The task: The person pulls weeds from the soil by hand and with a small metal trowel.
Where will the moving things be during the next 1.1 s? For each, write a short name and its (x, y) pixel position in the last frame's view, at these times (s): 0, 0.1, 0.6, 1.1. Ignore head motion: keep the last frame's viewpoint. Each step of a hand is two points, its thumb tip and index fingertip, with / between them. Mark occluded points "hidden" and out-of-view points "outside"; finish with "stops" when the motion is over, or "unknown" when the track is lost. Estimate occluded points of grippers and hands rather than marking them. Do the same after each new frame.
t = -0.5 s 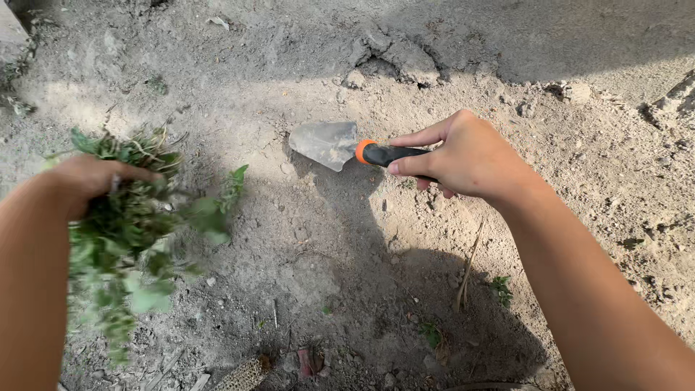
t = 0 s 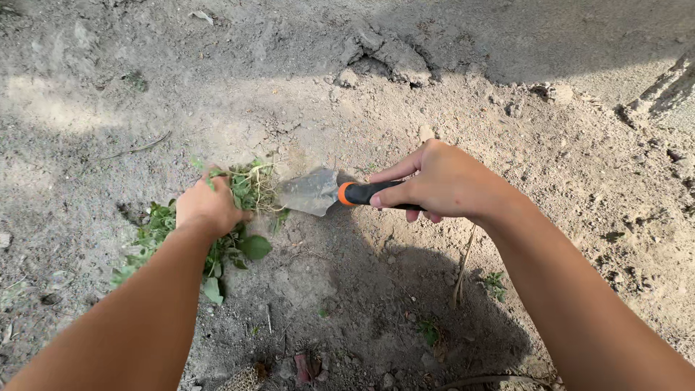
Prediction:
metal trowel with black and orange handle: (341, 193) (349, 186) (324, 188) (279, 221)
left hand: (249, 216)/(217, 188) (245, 210)/(211, 188) (224, 196)/(172, 181) (208, 198)/(174, 172)
right hand: (373, 202)/(371, 188) (381, 195)/(378, 182) (358, 194)/(355, 181) (298, 246)/(296, 219)

